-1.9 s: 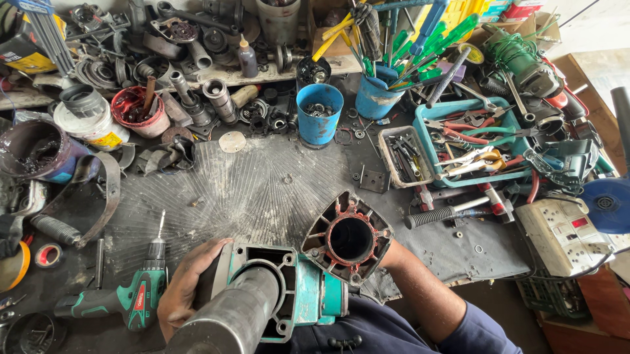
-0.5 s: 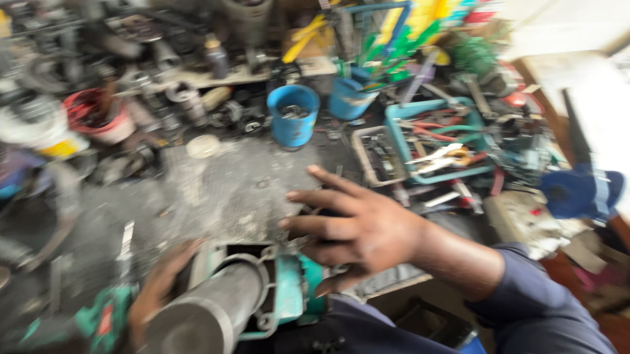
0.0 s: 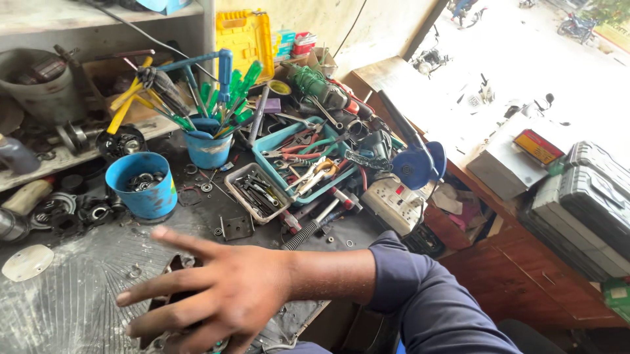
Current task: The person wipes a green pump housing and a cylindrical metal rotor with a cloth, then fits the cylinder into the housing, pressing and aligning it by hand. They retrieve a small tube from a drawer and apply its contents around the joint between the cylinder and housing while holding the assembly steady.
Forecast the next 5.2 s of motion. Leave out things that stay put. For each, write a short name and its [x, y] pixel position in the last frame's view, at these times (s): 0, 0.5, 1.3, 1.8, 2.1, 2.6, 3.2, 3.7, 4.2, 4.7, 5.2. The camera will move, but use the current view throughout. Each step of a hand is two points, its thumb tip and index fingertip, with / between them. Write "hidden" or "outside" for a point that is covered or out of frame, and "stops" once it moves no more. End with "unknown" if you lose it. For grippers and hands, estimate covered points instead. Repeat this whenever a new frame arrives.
green housing with protruding steel cylinder: hidden hidden outside outside outside outside outside outside outside outside [127, 347]
grey flanged metal barrel: [177, 300] [173, 300] [148, 281] [192, 307] [203, 298] hidden hidden outside stops
right hand: outside/[181, 340] [200, 328]/[174, 293] [202, 308]/[189, 251] [229, 317]/[184, 287] [231, 320]/[184, 288] [214, 331]/[175, 295] outside/[136, 347] outside/[199, 326] outside/[214, 317] outside/[165, 351] outside/[155, 271]

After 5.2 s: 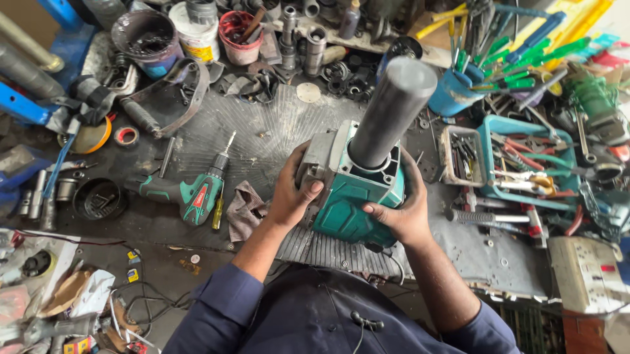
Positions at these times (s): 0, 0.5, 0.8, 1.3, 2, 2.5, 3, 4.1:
green housing with protruding steel cylinder: [359, 177] [340, 198] [334, 216] [303, 246] [3, 306] outside outside outside
left hand: [321, 189]/[315, 142] [306, 235]/[290, 167] [296, 261]/[285, 183] [257, 309]/[243, 224] outside outside outside outside
right hand: [366, 211]/[395, 150] [367, 247]/[376, 169] [375, 259]/[356, 190] [352, 277]/[337, 207] [105, 336]/[139, 239] outside outside outside

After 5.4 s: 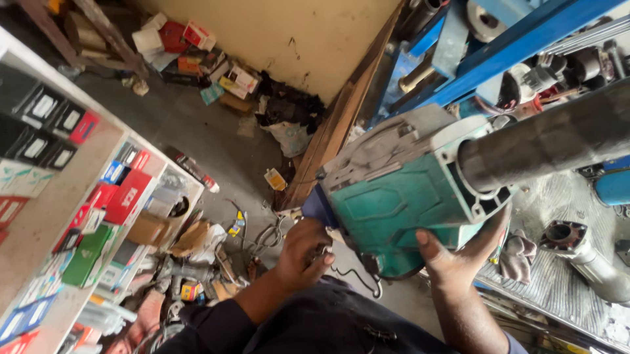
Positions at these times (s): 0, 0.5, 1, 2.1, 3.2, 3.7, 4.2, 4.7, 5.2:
green housing with protruding steel cylinder: [418, 187] [403, 190] [376, 198] [365, 196] [344, 188] stops
metal vise handle: [323, 253] [312, 234] [284, 201] hidden [292, 233] stops
left hand: [331, 254]/[324, 248] [304, 217]/[303, 217] [288, 175]/[289, 176] [331, 280]/[334, 277] [438, 197]/[428, 142] [453, 194]/[436, 136] [353, 154]/[380, 77] unknown
right hand: [422, 237]/[494, 188] [404, 240]/[480, 183] [372, 273]/[420, 210] [365, 256]/[451, 186] [428, 260]/[450, 192] [440, 252]/[441, 191] [448, 234]/[448, 187] [436, 264]/[467, 223] [524, 350]/[542, 332]

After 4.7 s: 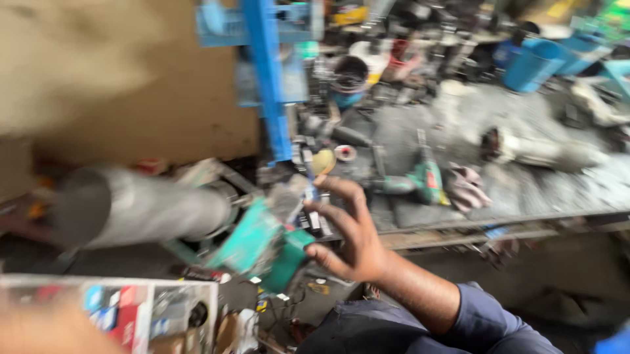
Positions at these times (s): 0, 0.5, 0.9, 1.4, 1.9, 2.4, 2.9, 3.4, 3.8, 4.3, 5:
pinkish cloth rag: [468, 188] [468, 188] [458, 188] [449, 199] [525, 206] [516, 200] [515, 209] [515, 209] [515, 209] hidden hidden
right hand: [308, 250]/[310, 204] [497, 269]/[499, 244] [581, 255]/[577, 234] outside outside outside outside outside outside outside outside

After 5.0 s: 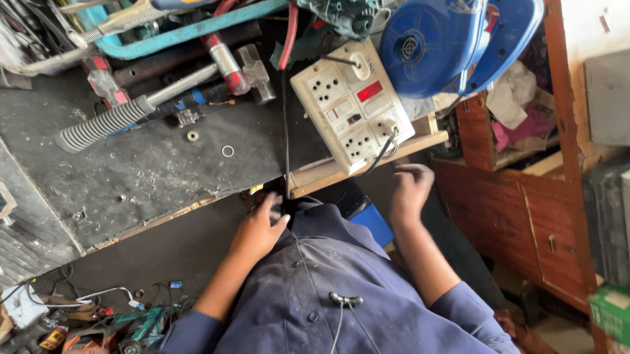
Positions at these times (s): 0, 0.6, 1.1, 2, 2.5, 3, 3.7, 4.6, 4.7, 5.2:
wooden drawer: [366, 162] [366, 162] [363, 157] [385, 173] [376, 171] [382, 172] [382, 172] [382, 172] [382, 172] [382, 152]
small blue and white tube: hidden hidden hidden hidden hidden hidden hidden [316, 239] [311, 235] [295, 192]
black power cord: [286, 152] [288, 143] [272, 138] stops
short black plug-in wire: [379, 157] [379, 157] [379, 157] [332, 152] stops
left hand: [291, 214]/[280, 190] [268, 181]/[257, 174] [321, 197]/[322, 195] [317, 174]/[314, 177] [372, 202]/[354, 197] [367, 186]/[355, 169] [342, 140]/[340, 141] [325, 229]/[310, 213] [320, 224]/[305, 206] [323, 185]/[283, 157]
right hand: [404, 161]/[410, 148] [357, 194]/[356, 180] [367, 170]/[367, 163] [365, 193]/[358, 180] [351, 167]/[339, 153] [363, 154]/[346, 147] [383, 199]/[376, 186] [441, 177]/[496, 116] [437, 168]/[492, 116] [431, 132]/[509, 74]

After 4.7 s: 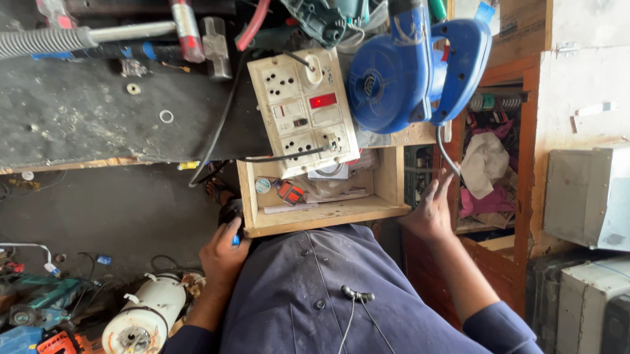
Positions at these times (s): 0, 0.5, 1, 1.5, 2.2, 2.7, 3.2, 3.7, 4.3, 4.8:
wooden drawer: [323, 192] [323, 172] [324, 163] [324, 163] [324, 163] hidden hidden hidden hidden hidden
small blue and white tube: [236, 239] [230, 188] [231, 197] [236, 213] [236, 194] [180, 246] outside outside outside outside
short black plug-in wire: [276, 157] [276, 157] [285, 173] [291, 181] [317, 166] [317, 166] hidden hidden hidden hidden
left hand: [251, 230]/[240, 207] [263, 191]/[229, 148] [256, 192]/[236, 176] [247, 201]/[239, 197] [257, 184]/[242, 165] [185, 252]/[174, 230] outside outside outside outside
right hand: [384, 209]/[438, 169] [386, 171]/[463, 134] [386, 170]/[457, 135] [382, 167]/[456, 128] [370, 141]/[451, 123] [230, 242]/[219, 225] outside outside outside outside

